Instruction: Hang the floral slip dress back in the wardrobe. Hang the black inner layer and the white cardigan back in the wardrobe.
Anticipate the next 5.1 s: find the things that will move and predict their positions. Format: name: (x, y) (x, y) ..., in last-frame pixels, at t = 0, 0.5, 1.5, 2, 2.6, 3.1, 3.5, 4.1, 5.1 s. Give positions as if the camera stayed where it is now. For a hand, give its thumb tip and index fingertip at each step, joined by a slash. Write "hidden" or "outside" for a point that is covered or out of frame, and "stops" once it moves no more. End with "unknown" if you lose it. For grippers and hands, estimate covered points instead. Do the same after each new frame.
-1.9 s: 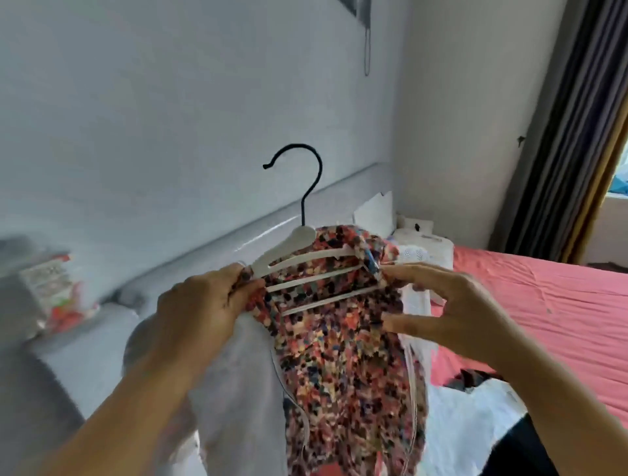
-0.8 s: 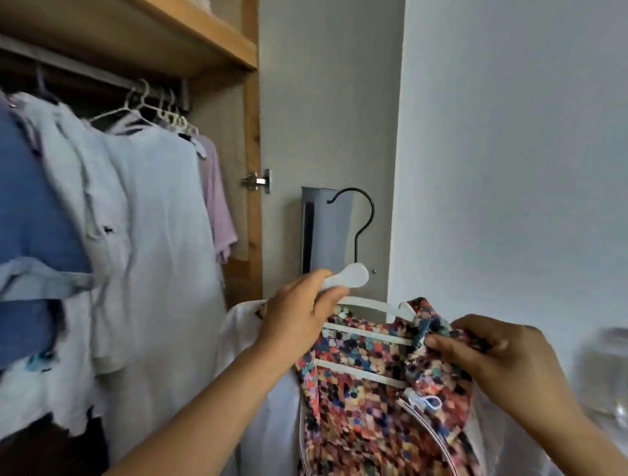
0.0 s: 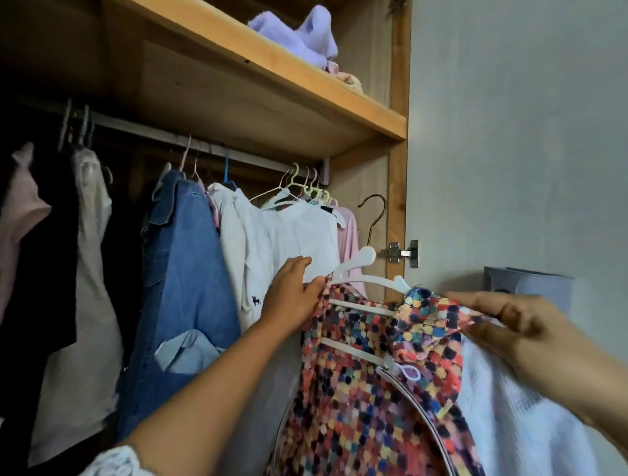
floral dress with pale jacket on a hanger: (378, 402) (334, 300) (274, 245) (260, 249) (262, 293) stops
left hand: (320, 272)/(310, 253) (289, 242)/(286, 224) (255, 208)/(250, 197) (248, 209)/(248, 198) (260, 266)/(262, 258) outside outside unknown
right hand: (458, 321)/(434, 311) (350, 222)/(339, 225) (281, 189)/(278, 191) (247, 204)/(242, 199) (281, 291)/(280, 278) outside unknown

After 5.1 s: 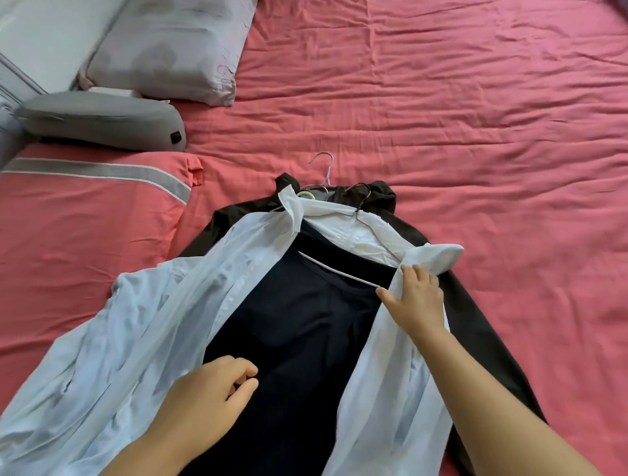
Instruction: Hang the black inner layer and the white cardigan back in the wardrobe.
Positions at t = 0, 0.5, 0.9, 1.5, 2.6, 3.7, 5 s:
white cardigan with black inner layer on a hanger: (294, 353) (289, 352) (282, 351) outside hidden hidden hidden
left hand: (261, 375)/(266, 369) (255, 357)/(261, 352) (125, 300)/(133, 238) unknown
right hand: (381, 285)/(405, 265) (379, 270)/(395, 263) (368, 231)/(409, 259) unknown

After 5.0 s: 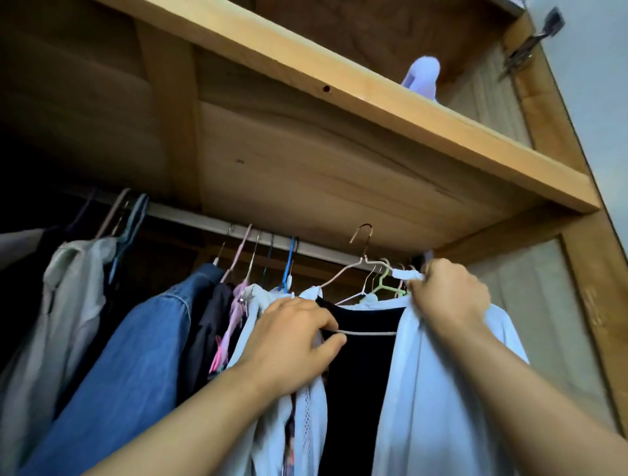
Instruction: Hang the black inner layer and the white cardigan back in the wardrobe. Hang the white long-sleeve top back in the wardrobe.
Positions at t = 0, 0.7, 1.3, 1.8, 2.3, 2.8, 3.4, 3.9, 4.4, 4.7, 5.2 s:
white cardigan with black inner layer on a hanger: (378, 398) (360, 394) (358, 420) (337, 474) outside stops
left hand: (348, 332)/(341, 324) (333, 340)/(331, 331) (322, 339)/(322, 304) (312, 359)/(316, 323) unknown
right hand: (421, 275)/(425, 279) (360, 292)/(363, 292) (329, 329)/(325, 322) (324, 379)/(320, 345) unknown

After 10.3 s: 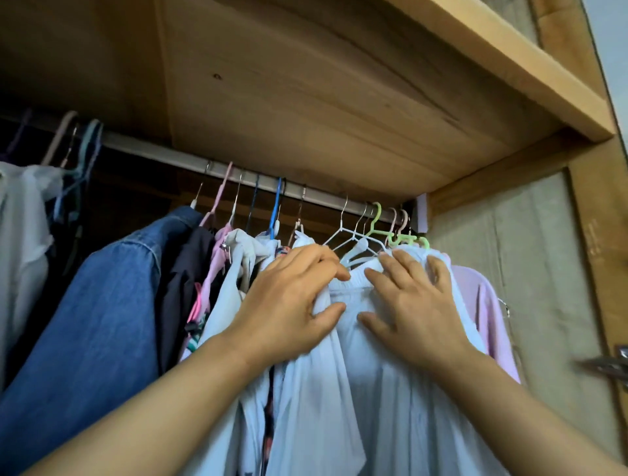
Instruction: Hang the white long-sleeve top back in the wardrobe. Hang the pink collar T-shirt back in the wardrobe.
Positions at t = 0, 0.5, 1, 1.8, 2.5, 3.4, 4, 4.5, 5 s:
white cardigan with black inner layer on a hanger: (309, 393) outside outside outside outside outside stops
white gathered long-sleeve top on a hanger: (402, 388) (414, 416) (396, 441) (409, 426) (393, 439) outside stops
left hand: (340, 299)/(345, 277) outside/(336, 436) outside outside outside unknown
right hand: (361, 307)/(375, 279) outside/(362, 458) outside outside outside unknown

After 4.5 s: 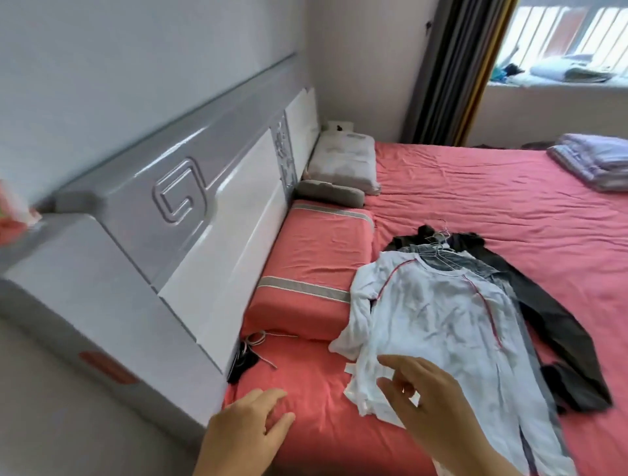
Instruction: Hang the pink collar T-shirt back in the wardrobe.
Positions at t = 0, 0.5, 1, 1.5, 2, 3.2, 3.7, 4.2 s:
white T-shirt with red piping on a pink hanger: (442, 343) (442, 343) (442, 343) (425, 342) (428, 329) (337, 249) (256, 299) outside
left hand: (302, 407)/(301, 384) (413, 316)/(408, 302) (450, 279)/(444, 276) (439, 279)/(434, 278) (433, 266)/(428, 264) (272, 128)/(260, 139) (90, 87)/(32, 60) unknown
right hand: (377, 384)/(370, 364) (467, 312)/(464, 301) (478, 286)/(478, 282) (464, 279)/(474, 269) (475, 279)/(483, 266) (409, 107)/(395, 121) (329, 70)/(291, 95) unknown

